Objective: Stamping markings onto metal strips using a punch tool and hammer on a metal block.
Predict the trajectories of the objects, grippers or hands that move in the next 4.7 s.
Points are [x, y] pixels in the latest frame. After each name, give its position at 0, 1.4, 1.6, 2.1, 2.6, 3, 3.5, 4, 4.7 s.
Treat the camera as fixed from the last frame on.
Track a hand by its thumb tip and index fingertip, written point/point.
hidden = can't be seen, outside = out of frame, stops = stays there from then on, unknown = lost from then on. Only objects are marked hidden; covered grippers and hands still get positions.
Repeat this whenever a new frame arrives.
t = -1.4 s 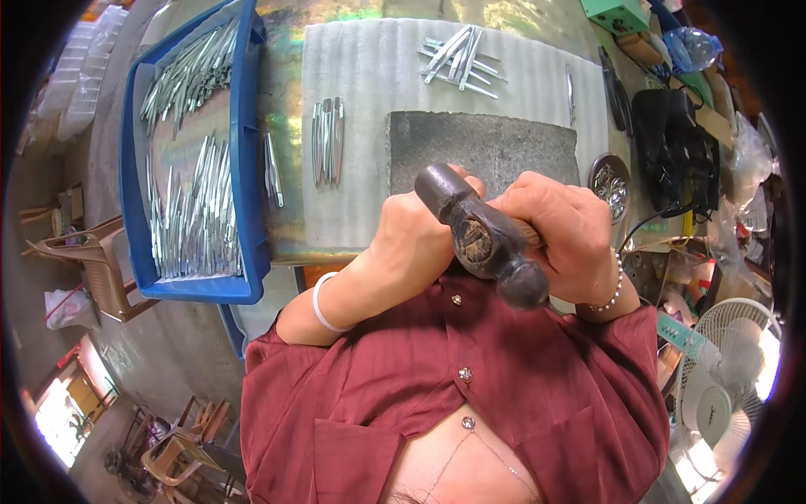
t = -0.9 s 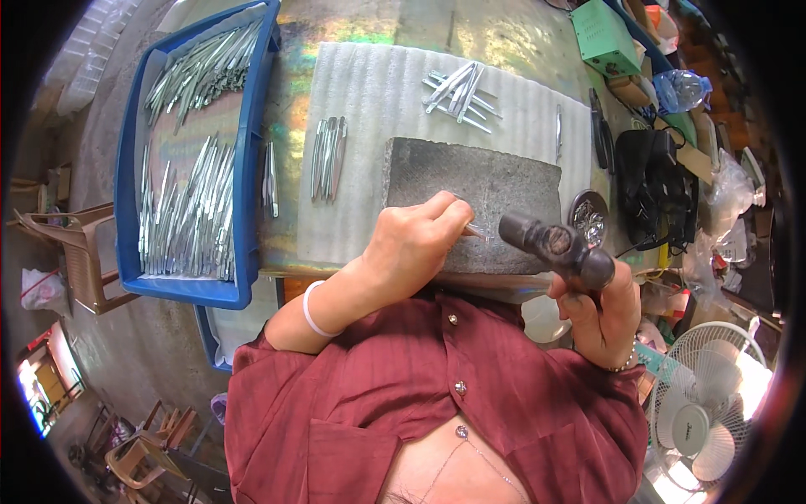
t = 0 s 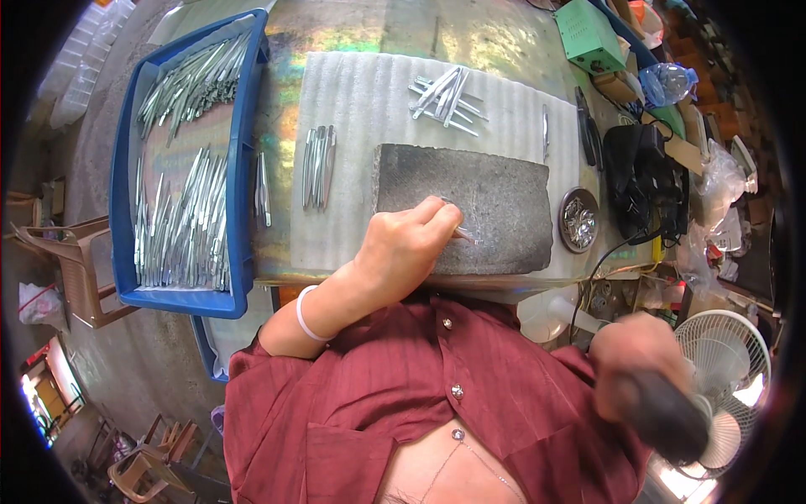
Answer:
ball-peen hammer with wooden handle: [655, 409] [504, 201] stops
tapered silver metal strip: [462, 233] [394, 161] [399, 163] [384, 190] [409, 204] [459, 223] [449, 249] [438, 274] [438, 262]
silver metal strip with small screw: [545, 134] [545, 134] [545, 134] [545, 134] [564, 160] [478, 256] [469, 228] [466, 223] [446, 261]
left hand: [445, 231]/[452, 225] [408, 169]/[425, 173] [423, 176]/[432, 163] [410, 200]/[411, 181] [423, 225]/[425, 189] [452, 237]/[464, 214] [448, 254]/[453, 231] [449, 252]/[452, 245] [454, 233]/[446, 237]
right hand: [586, 375]/[607, 337] [583, 342]/[573, 318] [591, 272]/[585, 249] [556, 128]/[560, 114] [573, 150]/[572, 151] [488, 240]/[479, 227] [458, 238]/[468, 221] [459, 231]/[467, 231] [455, 197]/[461, 211]

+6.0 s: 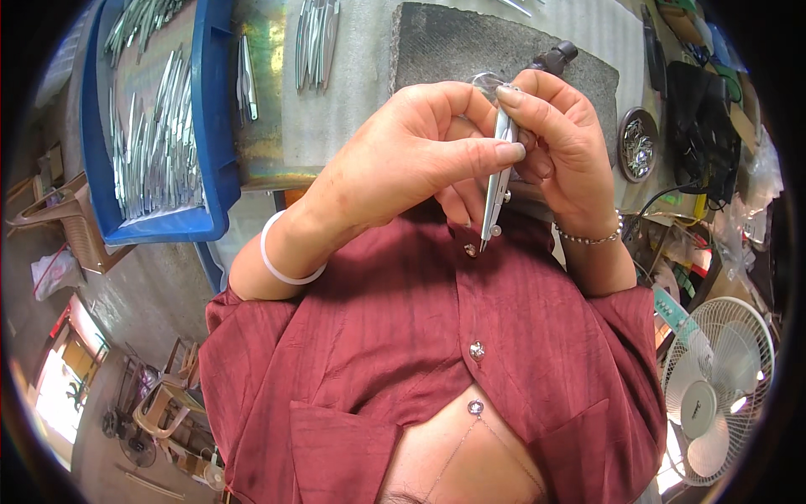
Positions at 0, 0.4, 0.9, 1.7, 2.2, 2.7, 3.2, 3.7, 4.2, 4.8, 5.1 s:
ball-peen hammer with wooden handle: [554, 66] [554, 66] [554, 66] [586, 92] [584, 98] [585, 102] [622, 115] [684, 148] [687, 215] [634, 168] [659, 129]
tapered silver metal strip: [494, 176] [498, 175] [445, 80] [431, 70] [433, 77] [428, 68] [505, 132] [516, 130] [518, 126] [512, 118] [408, 36]
silver metal strip with small screw: [504, 178] [508, 176] [652, 78] [603, 24] stops
left hand: [520, 146]/[507, 143] [515, 135]/[506, 140] [465, 115]/[448, 86] [473, 98]/[480, 82] [463, 99]/[471, 84] [468, 94]/[472, 80] [474, 122]/[505, 98] [488, 119]/[505, 107] [469, 113]/[504, 106] [501, 122]/[502, 113] [488, 74]/[499, 85]
right hand: [514, 90]/[518, 111] [515, 86]/[515, 104] [659, 25]/[643, 31] [574, 138]/[586, 93] [573, 143]/[585, 102] [579, 145]/[583, 103] [561, 162]/[568, 130] [629, 206]/[643, 163] [636, 240]/[674, 187] [643, 271]/[669, 219] [643, 168]/[656, 116]

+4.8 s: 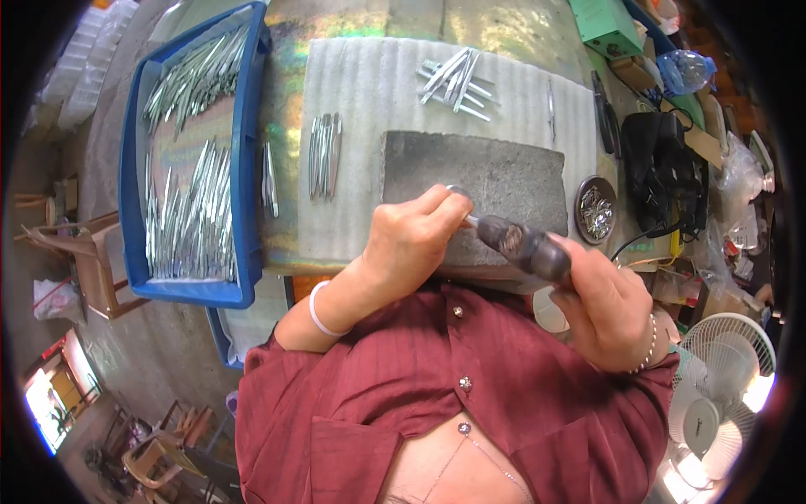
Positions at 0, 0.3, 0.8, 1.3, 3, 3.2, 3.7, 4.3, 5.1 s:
ball-peen hammer with wooden handle: [529, 253] [565, 214] [516, 168] stops
tapered silver metal strip: [469, 220] [386, 177] [398, 159] [406, 190] hidden [446, 274] [467, 261] [482, 281] [496, 265]
silver metal strip with small screw: [550, 108] [550, 108] [550, 108] [548, 100] [477, 220] [460, 260] [474, 262] [490, 282] [503, 266]
left hand: [461, 225]/[460, 218] [438, 201]/[448, 206] [429, 177]/[430, 149] [421, 208]/[428, 190] [458, 248]/[457, 233] [460, 249]/[462, 242] [485, 235]/[478, 231] [509, 237]/[493, 257] [523, 212]/[507, 241]
right hand: [571, 321]/[578, 278] [571, 241]/[573, 198] [540, 184]/[541, 156] [556, 104]/[560, 89] [465, 232]/[475, 222] [470, 220]/[482, 230] [491, 190]/[495, 206] [518, 205]/[517, 228] [531, 197]/[532, 219]

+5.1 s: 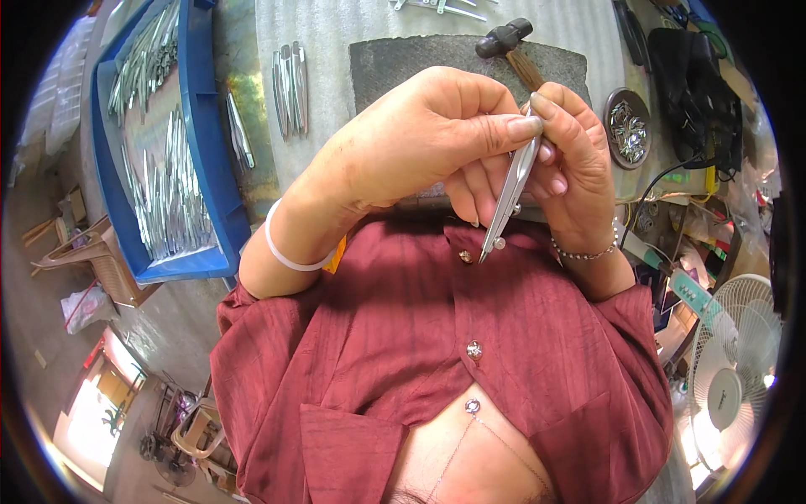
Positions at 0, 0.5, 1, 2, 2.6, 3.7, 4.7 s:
tapered silver metal strip: [506, 192] [529, 176] [536, 192] [539, 173] [403, 75] [433, 170] [431, 159]
silver metal strip with small screw: [516, 193] [533, 182] [538, 198] [541, 182] [588, 37] [576, 15] [576, 15]
left hand: [537, 118]/[519, 158] [572, 119]/[546, 148] [575, 143]/[550, 169] [585, 132]/[553, 149] [379, 60]/[379, 44] [435, 188]/[437, 178] [449, 192]/[418, 180]
right hand: [547, 98]/[550, 128] [573, 96]/[572, 124] [576, 119]/[575, 143] [578, 97]/[573, 122] outside [424, 132]/[418, 137] [431, 117]/[426, 125]

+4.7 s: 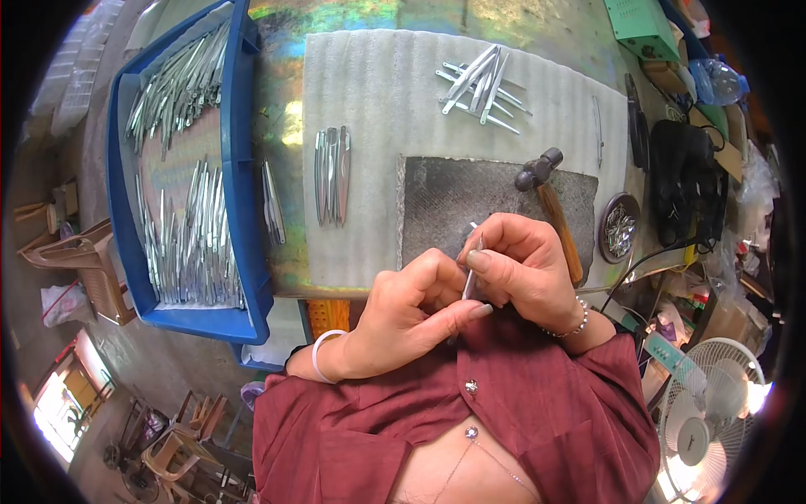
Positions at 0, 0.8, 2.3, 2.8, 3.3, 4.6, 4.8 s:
tapered silver metal strip: [470, 283] [470, 246] [492, 257] [324, 260] hidden hidden hidden
left hand: [478, 309]/[454, 296] [472, 266]/[468, 258] [486, 285]/[481, 268] [324, 256]/[325, 235] [364, 158]/[345, 135] [457, 75]/[438, 73] [413, 84]/[402, 83]
right hand: [478, 253]/[470, 256] [468, 206]/[465, 208] [509, 228]/[495, 233] [489, 260]/[478, 240] [496, 292]/[492, 277] [563, 245]/[575, 209] [556, 239]/[569, 207]

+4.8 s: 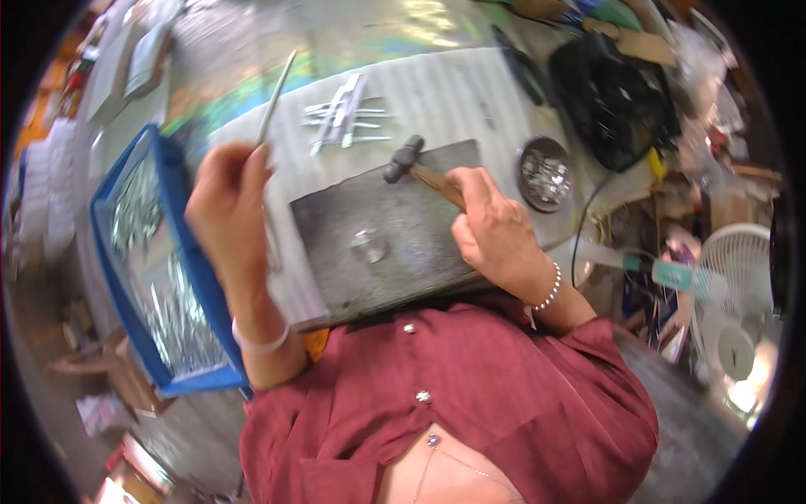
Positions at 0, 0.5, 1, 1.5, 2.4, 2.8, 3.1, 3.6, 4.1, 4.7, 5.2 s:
ball-peen hammer with wooden handle: [438, 184] [574, 166] [555, 159] [585, 149] [415, 225] [396, 237] [394, 238] [397, 237] [409, 224] [370, 231] [417, 206]
tapered silver metal strip: [273, 107] [324, 263] [332, 255] [294, 249] [309, 273] [318, 266] [323, 268] [321, 267] [317, 278] [297, 270] [322, 259]
left hand: [261, 152]/[256, 154] [296, 279]/[294, 275] [337, 259]/[341, 246] [324, 260]/[325, 252] [348, 291]/[337, 273] [334, 274]/[350, 261] [335, 279]/[352, 268] [339, 277]/[351, 267] [336, 283]/[345, 276] [332, 271]/[334, 263] [355, 254]/[357, 251]
right hand: [468, 218]/[465, 182] [562, 174]/[572, 168] [554, 176]/[561, 174] [566, 159]/[565, 164] [407, 275]/[405, 263] [395, 288]/[392, 274] [386, 290]/[389, 277] [390, 283]/[388, 274] [395, 276]/[390, 240] [381, 257]/[367, 221] [409, 237]/[411, 221]

